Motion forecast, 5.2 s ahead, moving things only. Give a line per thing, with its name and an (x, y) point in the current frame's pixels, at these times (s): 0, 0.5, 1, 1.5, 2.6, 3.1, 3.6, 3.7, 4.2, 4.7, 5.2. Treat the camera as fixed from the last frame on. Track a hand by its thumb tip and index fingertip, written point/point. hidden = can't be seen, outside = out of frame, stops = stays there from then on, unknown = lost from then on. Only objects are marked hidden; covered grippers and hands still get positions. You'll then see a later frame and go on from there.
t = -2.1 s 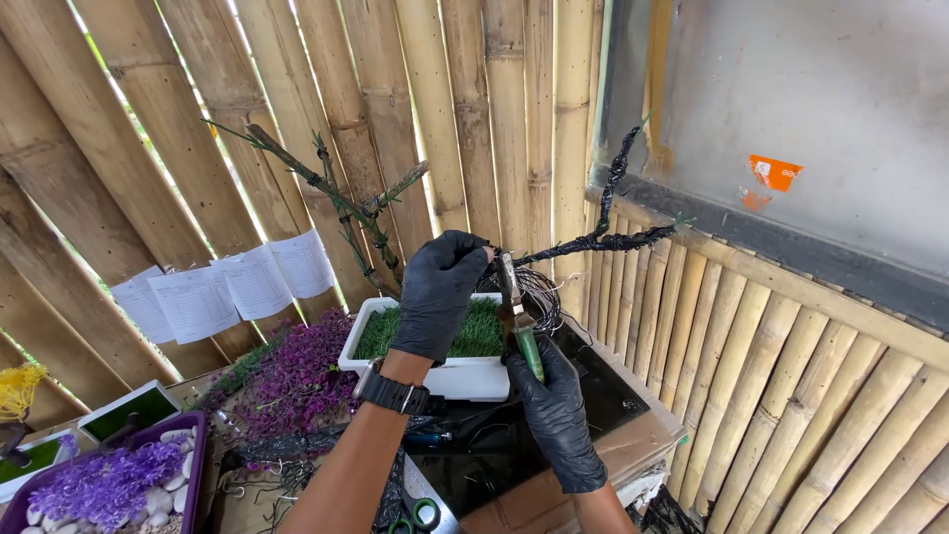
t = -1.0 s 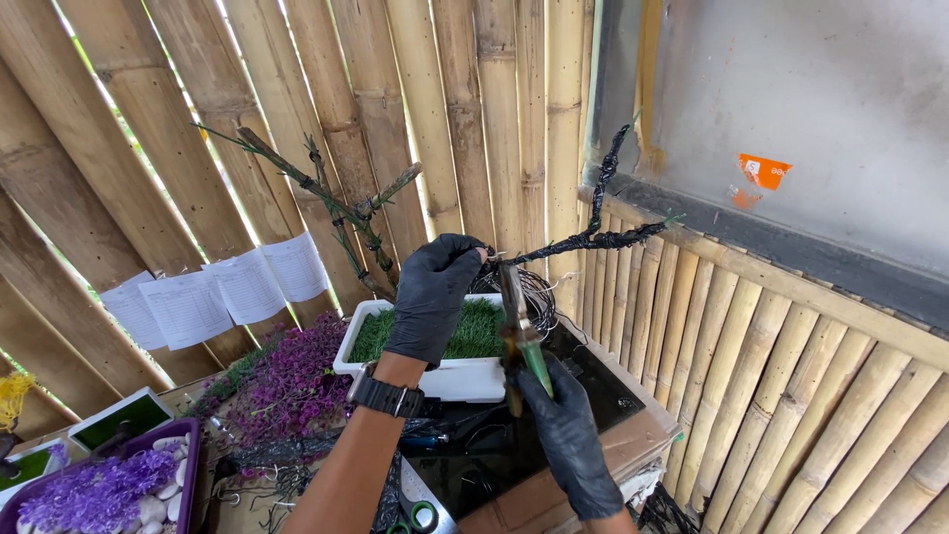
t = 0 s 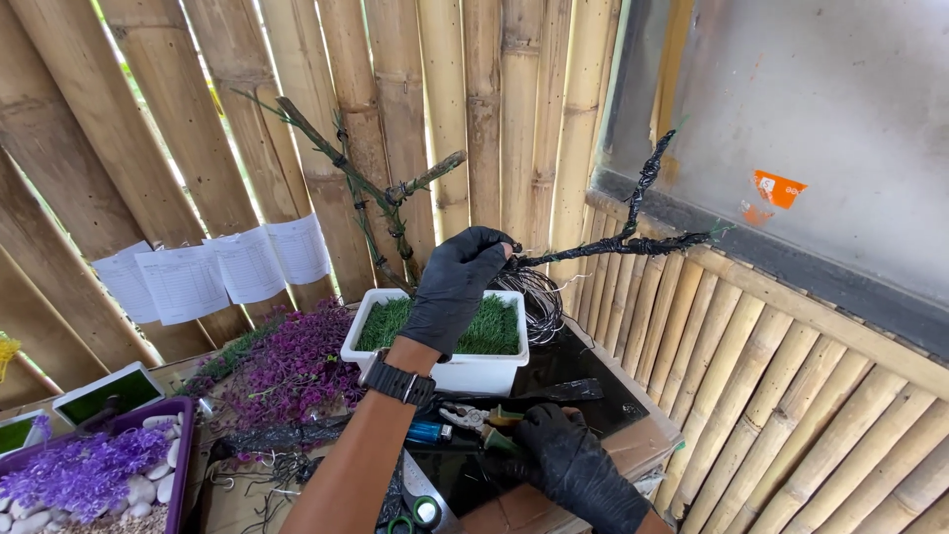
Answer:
pliers with green and yellow handles: (492, 432) (470, 438) (470, 438) (470, 438) (470, 438) (470, 438) (470, 438) (470, 438) (470, 438) (487, 429) (546, 420)
left hand: (507, 247)/(513, 250) (505, 243)/(510, 243) (516, 250)/(517, 251) (510, 252)/(507, 251) (502, 243)/(521, 230) (500, 251)/(514, 242) (500, 253)/(502, 244) (498, 251)/(504, 245) (495, 246)/(507, 245) (487, 236)/(514, 231) (479, 239)/(504, 231)
right hand: (500, 460)/(521, 442) (547, 277)/(562, 207) (543, 256)/(539, 215) (526, 257)/(515, 237) (494, 269)/(487, 263) (502, 267)/(486, 277) (493, 270)/(475, 277) (507, 275)/(483, 281) (526, 343)/(526, 333) (511, 462)/(511, 427) (576, 438)/(564, 428)

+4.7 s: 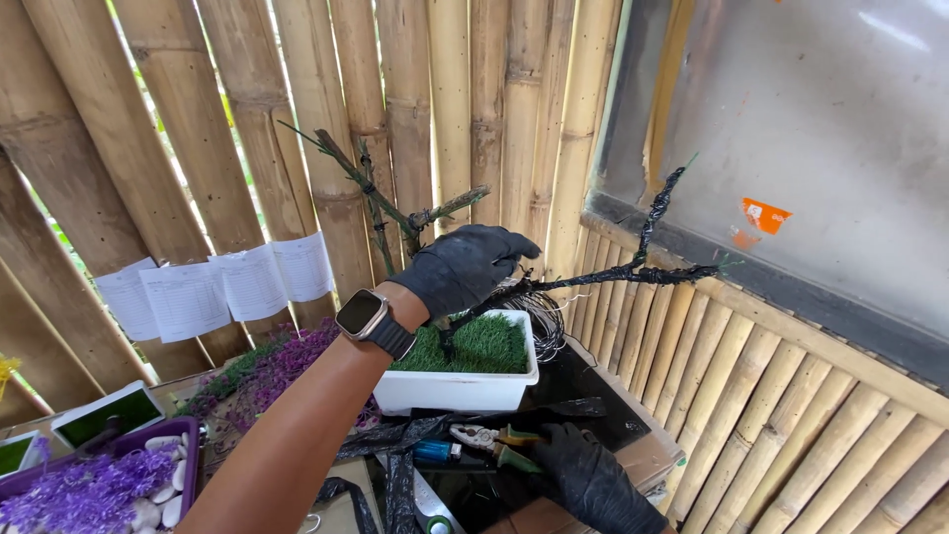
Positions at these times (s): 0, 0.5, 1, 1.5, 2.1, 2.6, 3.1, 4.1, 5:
pliers with green and yellow handles: (507, 445) (564, 436) (658, 459) (662, 314) (542, 226) (549, 229) (565, 228) (546, 232) (569, 246)
left hand: (513, 259)/(536, 254) (504, 261)/(525, 254) (504, 257)/(524, 249) (508, 265)/(526, 259) (502, 266)/(516, 265) (515, 269)/(525, 256) (520, 271)/(527, 252) (523, 281)/(525, 262) (525, 291)/(526, 269)
right hand: (527, 478)/(526, 444) (591, 453)/(577, 444) (657, 503)/(654, 478) (712, 357)/(723, 352) (634, 221)/(643, 221) (640, 204)/(632, 187) (656, 189)/(642, 152) (644, 122)/(597, 158) (639, 236)/(615, 226)

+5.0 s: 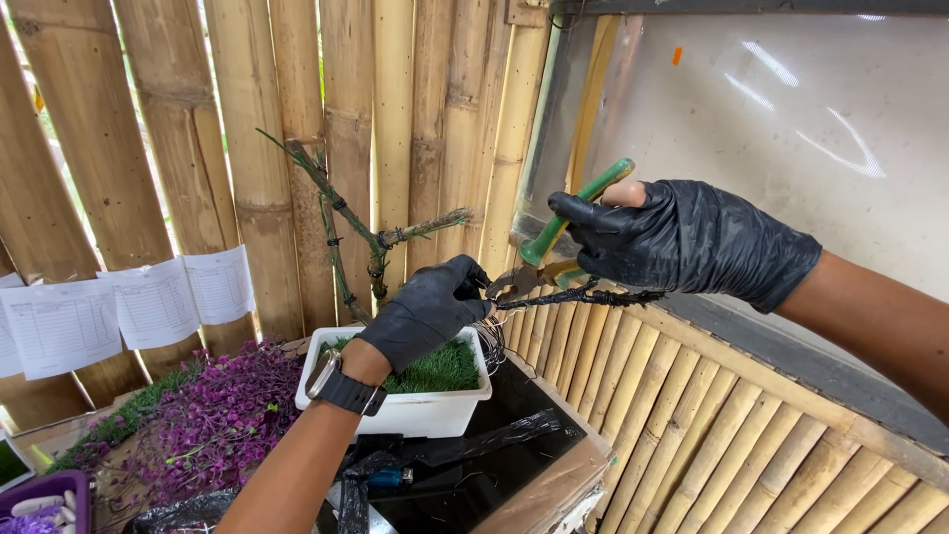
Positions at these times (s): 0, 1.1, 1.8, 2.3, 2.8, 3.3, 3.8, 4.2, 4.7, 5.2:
pliers with green and yellow handles: (546, 263) (541, 252) (551, 256) (552, 255) (551, 254) (615, 315) (471, 455) (457, 448) (460, 457) (460, 457)
left hand: (490, 305)/(488, 284) (489, 300)/(492, 279) (492, 308)/(490, 285) (493, 310)/(483, 285) (492, 310)/(483, 289) (481, 322)/(472, 282) (445, 357)/(438, 313) (492, 318)/(483, 278) (492, 309)/(492, 276) (491, 303)/(491, 284)
right hand: (593, 255)/(573, 245) (585, 216)/(558, 199) (584, 217)/(555, 192) (581, 211)/(552, 181) (577, 217)/(549, 183) (683, 338)/(694, 334) (479, 468)/(481, 459) (481, 471)/(476, 446) (536, 365)/(534, 353) (477, 285)/(516, 290)

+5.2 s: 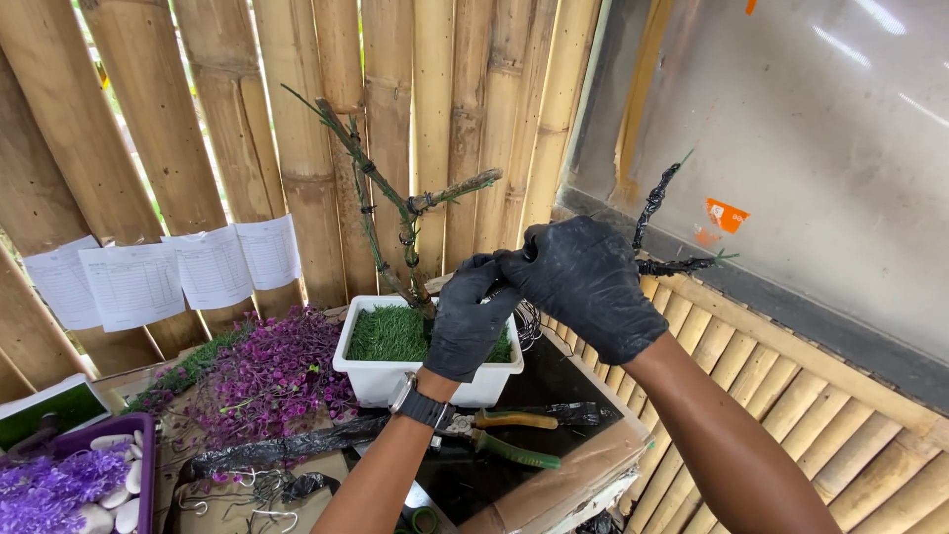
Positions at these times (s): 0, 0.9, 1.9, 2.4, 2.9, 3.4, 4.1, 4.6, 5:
pliers with green and yellow handles: (488, 432) (488, 432) (488, 432) (488, 432) (488, 432) (488, 432) (566, 418) (646, 459) (796, 464)
left hand: (522, 280)/(522, 261) (532, 278)/(527, 261) (518, 286)/(513, 259) (521, 282)/(518, 260) (520, 286)/(515, 264) (497, 277)/(499, 249) (507, 296)/(505, 256) (513, 308)/(509, 264) (516, 311)/(511, 274)
right hand: (505, 261)/(547, 268) (524, 265)/(524, 267) (525, 278)/(532, 262) (526, 263)/(539, 269) (516, 252)/(529, 236) (511, 469)/(517, 418) (592, 435)/(584, 428) (640, 475)/(640, 470) (754, 467)/(781, 443)

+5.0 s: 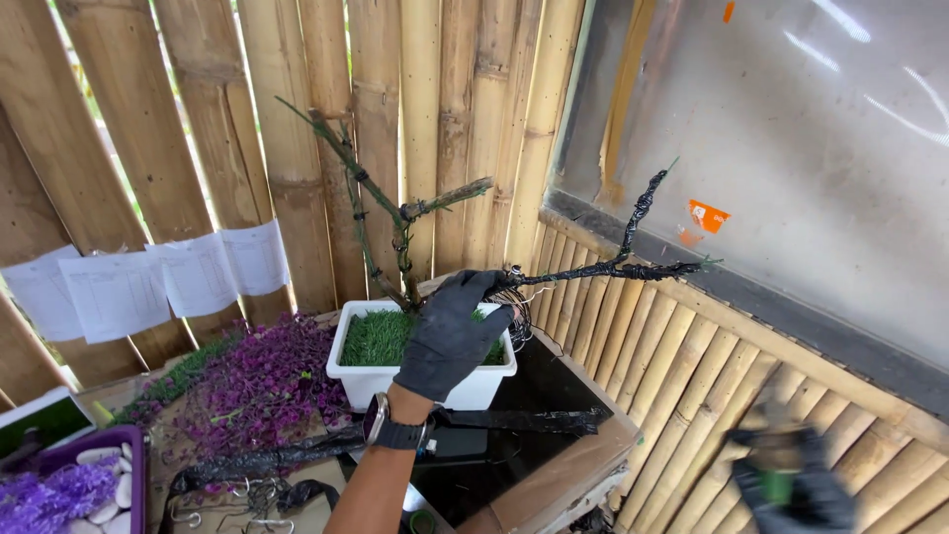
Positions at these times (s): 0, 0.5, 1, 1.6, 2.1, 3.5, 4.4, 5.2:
pliers with green and yellow handles: (777, 452) (587, 202) (556, 215) (555, 218) (552, 220) (833, 255) (638, 472) (592, 489)
left hand: (508, 312)/(502, 276) (504, 303)/(508, 272) (499, 302)/(502, 269) (505, 292)/(500, 269) (515, 288)/(506, 265) (498, 279)/(506, 259) (514, 259)/(511, 268) (484, 251)/(485, 250)
right hand: (738, 457)/(763, 433) (617, 199)/(617, 87) (614, 207)/(587, 121) (610, 128)/(567, 151) (601, 125)/(565, 142) (801, 271)/(814, 269) (593, 484)/(601, 462) (576, 488)/(584, 478)

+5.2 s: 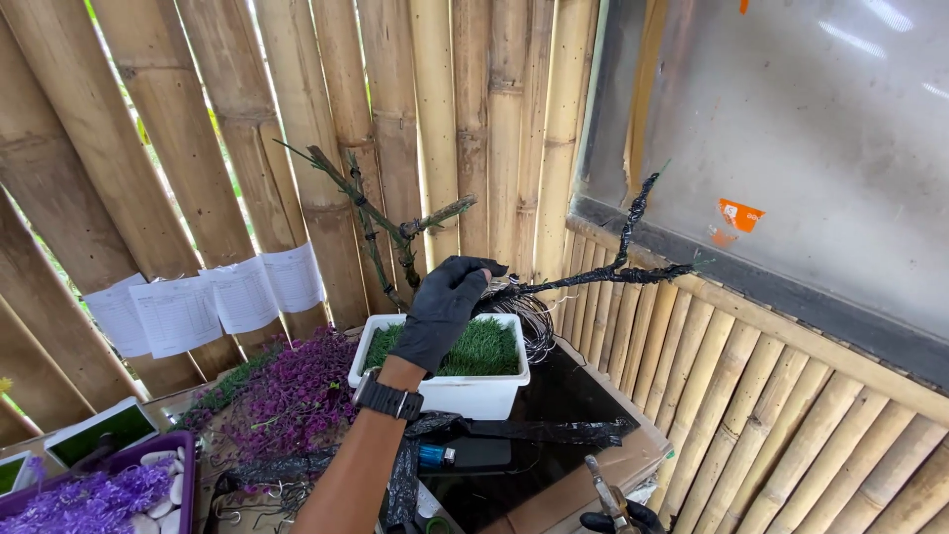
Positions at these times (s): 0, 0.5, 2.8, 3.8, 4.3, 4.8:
pliers with green and yellow handles: (614, 506) (596, 488) (604, 517) (497, 449) stops
left hand: (487, 267)/(490, 265) (511, 298)/(510, 287) (521, 305)/(503, 274) outside/(416, 511) outside/(389, 513) outside
right hand: (602, 505)/(613, 494) (587, 529)/(595, 485) (596, 513)/(597, 504) (499, 472)/(512, 444) (507, 476)/(508, 430) outside/(434, 524)

